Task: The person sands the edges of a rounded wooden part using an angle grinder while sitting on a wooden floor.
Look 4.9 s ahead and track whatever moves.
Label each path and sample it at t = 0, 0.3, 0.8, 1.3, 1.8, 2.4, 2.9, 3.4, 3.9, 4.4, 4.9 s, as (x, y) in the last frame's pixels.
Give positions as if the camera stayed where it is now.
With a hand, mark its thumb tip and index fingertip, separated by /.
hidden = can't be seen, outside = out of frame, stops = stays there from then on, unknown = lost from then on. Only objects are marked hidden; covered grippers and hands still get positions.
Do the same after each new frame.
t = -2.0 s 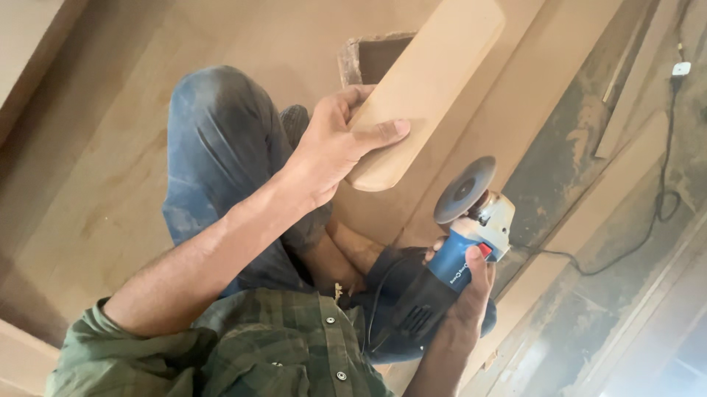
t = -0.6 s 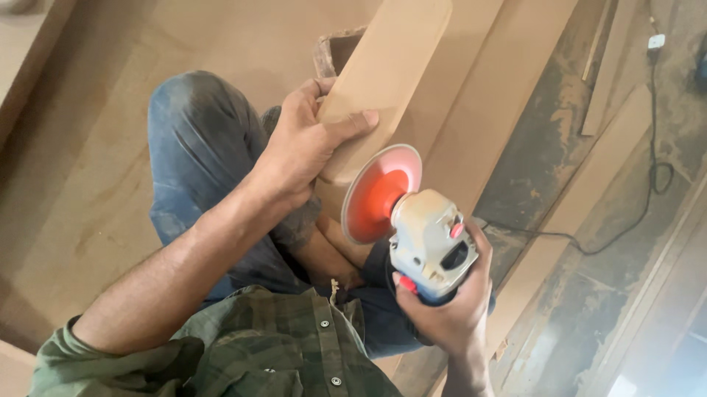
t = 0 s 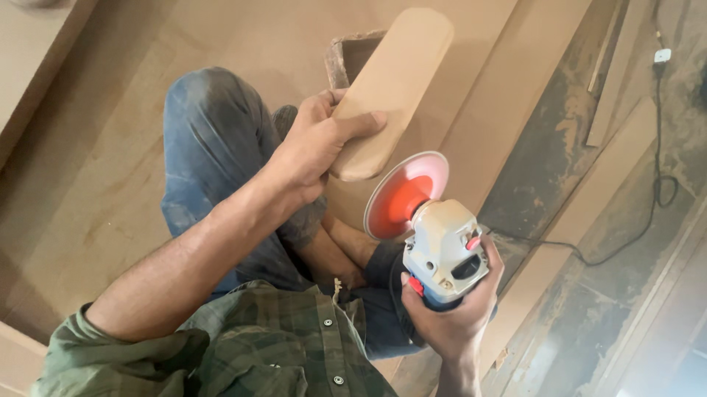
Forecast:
rounded wooden board: (392, 94) (386, 93) (380, 97) (396, 103) (404, 117) (357, 65) (378, 91) (386, 44) (358, 13) (322, 11) (320, 21)
blue and silver angle grinder: (442, 258) (432, 257) (438, 248) (437, 250) (429, 248) (454, 233) (461, 231) (456, 234) (459, 247) (465, 253) (455, 237)
left hand: (381, 117)/(381, 104) (378, 115)/(369, 105) (377, 116)/(369, 107) (378, 124)/(377, 111) (382, 134)/(387, 125) (364, 115)/(347, 89) (357, 90)/(393, 13) (387, 105)/(365, 63) (408, 70)/(412, 39) (404, 51)/(387, 29) (404, 54)/(394, 36)
right hand: (407, 278)/(478, 235) (398, 275)/(469, 234) (408, 271)/(474, 225) (408, 276)/(467, 223) (404, 273)/(459, 222) (484, 230)/(457, 209) (491, 229)/(463, 210) (483, 231)/(459, 210) (517, 252)/(459, 218) (420, 261)/(508, 236) (415, 248)/(489, 214)

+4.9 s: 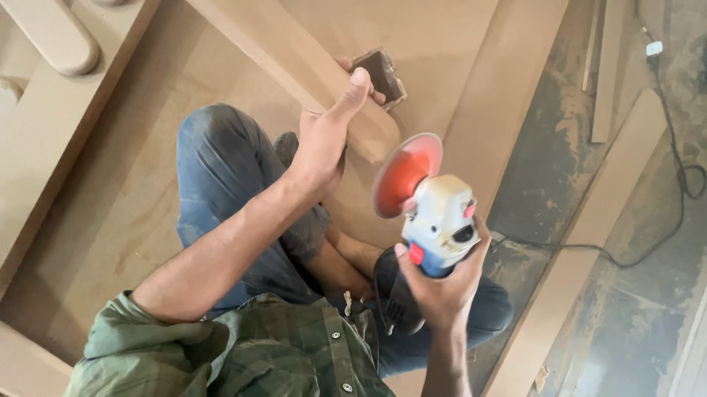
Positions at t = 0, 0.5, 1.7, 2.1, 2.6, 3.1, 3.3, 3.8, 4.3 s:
rounded wooden board: (289, 57) (309, 77) (330, 86) (331, 86) (308, 78) (293, 86) (287, 82) (296, 89) (295, 88)
blue and silver angle grinder: (435, 233) (442, 245) (451, 248) (435, 238) (446, 236) (427, 218) (413, 211) (444, 218) (434, 223)
left hand: (360, 74)/(356, 62) (344, 78)/(359, 75) (351, 98)/(353, 76) (351, 97)/(353, 77) (338, 88)/(318, 71) (330, 93)/(279, 86) (329, 90)/(272, 94) (337, 96)/(304, 86) (335, 99)/(302, 85)
right hand: (399, 246)/(465, 208) (403, 261)/(475, 224) (411, 263)/(486, 227) (399, 257)/(466, 216) (408, 253)/(479, 214) (394, 236)/(466, 199) (385, 235)/(452, 191) (412, 231)/(467, 191) (400, 243)/(463, 202)

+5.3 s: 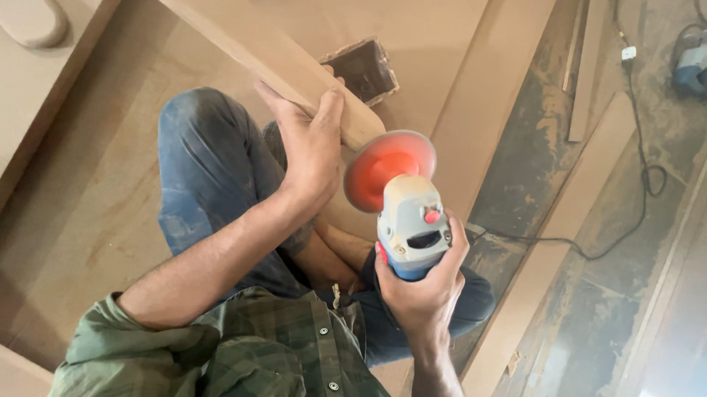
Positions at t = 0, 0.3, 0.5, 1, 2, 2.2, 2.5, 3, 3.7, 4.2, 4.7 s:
rounded wooden board: (278, 64) (276, 63) (281, 61) (286, 65) (307, 73) (305, 72) (309, 74) (314, 74) (326, 91) (342, 98) (338, 94)
blue and silver angle grinder: (413, 227) (434, 224) (434, 228) (441, 223) (411, 243) (410, 242) (438, 229) (430, 233) (418, 244) (442, 219) (401, 248)
left hand: (334, 93)/(281, 65) (334, 91)/(279, 64) (335, 93)/(290, 63) (340, 97)/(299, 66) (338, 100)/(311, 63) (337, 99)/(306, 59) (339, 100)/(317, 62) (339, 100)/(335, 74) (342, 102)/(326, 79) (348, 114)/(341, 70) (346, 108)/(334, 62)
right hand: (380, 248)/(448, 212) (400, 239)/(463, 202) (400, 245)/(464, 208) (407, 243)/(460, 197) (380, 265)/(448, 223) (378, 265)/(446, 224) (407, 248)/(458, 200) (398, 257)/(456, 206) (385, 265)/(450, 220) (418, 241)/(458, 186) (376, 273)/(432, 222)

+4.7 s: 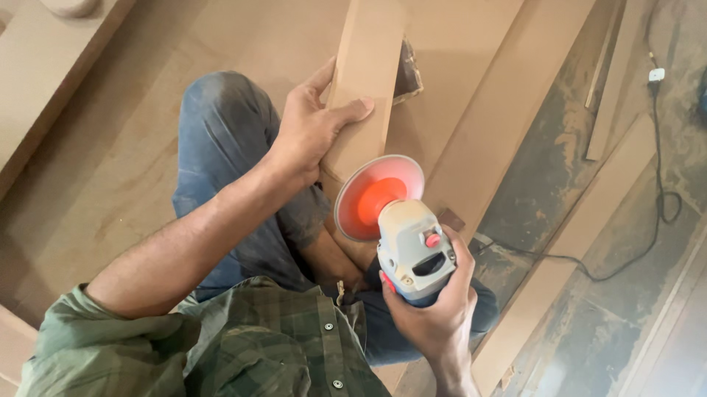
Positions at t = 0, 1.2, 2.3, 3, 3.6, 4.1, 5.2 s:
rounded wooden board: (365, 88) (359, 110) (357, 113) (370, 121) (383, 130) (384, 125) (361, 100)
blue and silver angle grinder: (413, 251) (425, 245) (414, 247) (429, 252) (444, 239) (426, 259) (442, 253)
left hand: (372, 103)/(364, 55) (359, 107)/(364, 111) (358, 110)/(364, 108) (373, 124)/(378, 106) (385, 137)/(390, 108) (386, 135)/(385, 99) (369, 107)/(354, 95)
right hand: (385, 274)/(448, 228) (393, 265)/(461, 225) (385, 270)/(447, 223) (398, 274)/(462, 227) (417, 258)/(464, 208) (397, 284)/(456, 239) (406, 270)/(475, 235)

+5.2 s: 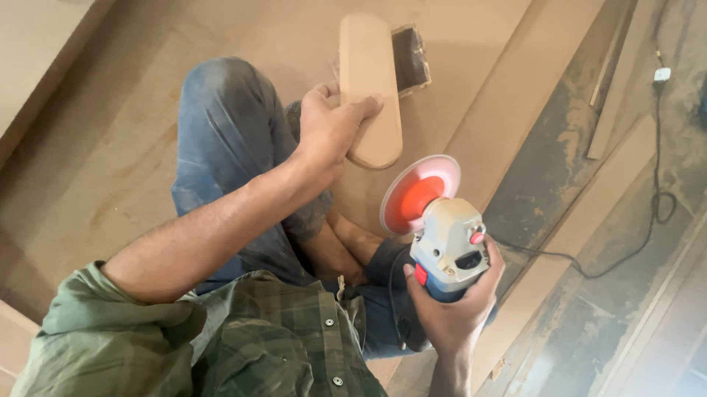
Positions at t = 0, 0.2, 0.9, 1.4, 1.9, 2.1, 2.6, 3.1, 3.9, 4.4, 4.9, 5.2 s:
rounded wooden board: (369, 88) (359, 85) (354, 85) (349, 85) (347, 84) (344, 83) (339, 79) (342, 77) (403, 107) (391, 118) (396, 113) (400, 115)
blue and silver angle grinder: (447, 251) (446, 245) (435, 236) (449, 242) (453, 237) (447, 238) (424, 232) (447, 239) (473, 246) (457, 209) (412, 196) (414, 186)
left hand: (378, 97)/(361, 82) (375, 96)/(345, 87) (369, 93)/(335, 84) (370, 92)/(336, 83) (369, 94)/(334, 84) (365, 94)/(332, 87) (364, 92)/(332, 85) (366, 88)/(335, 78) (381, 103)/(392, 93) (369, 115)/(369, 130) stops
right hand: (410, 267)/(483, 233) (409, 262)/(480, 228) (401, 259)/(471, 223) (412, 258)/(484, 223) (419, 247)/(488, 211) (412, 256)/(480, 221) (392, 255)/(461, 217) (412, 256)/(479, 216) (447, 260)/(492, 217) (427, 228)/(484, 187) (392, 222)/(440, 177) (399, 213)/(446, 164)

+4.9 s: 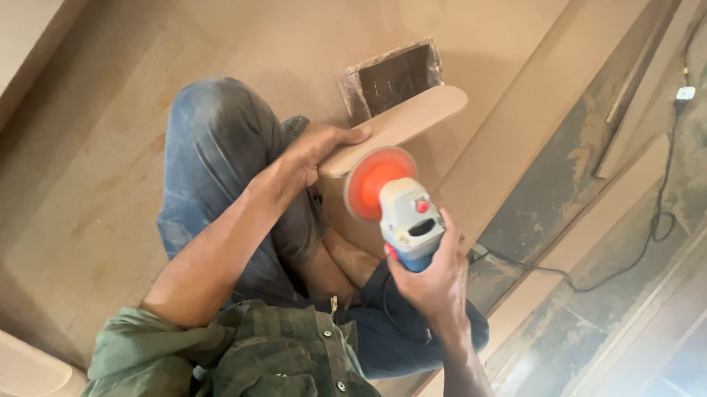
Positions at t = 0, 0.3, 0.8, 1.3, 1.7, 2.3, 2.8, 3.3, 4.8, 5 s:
blue and silver angle grinder: (410, 222) (412, 210) (489, 176) (426, 204) (501, 173) (452, 189) (436, 210) (480, 169) (439, 211) (391, 226)
right hand: (389, 247)/(440, 204) (396, 237)/(446, 191) (461, 192)/(518, 157) (408, 231)/(457, 187) (474, 181)/(531, 149) (433, 215)/(477, 178) (414, 238)/(463, 197) (454, 189)/(503, 156) (422, 239)/(472, 196) (384, 257)/(421, 202)

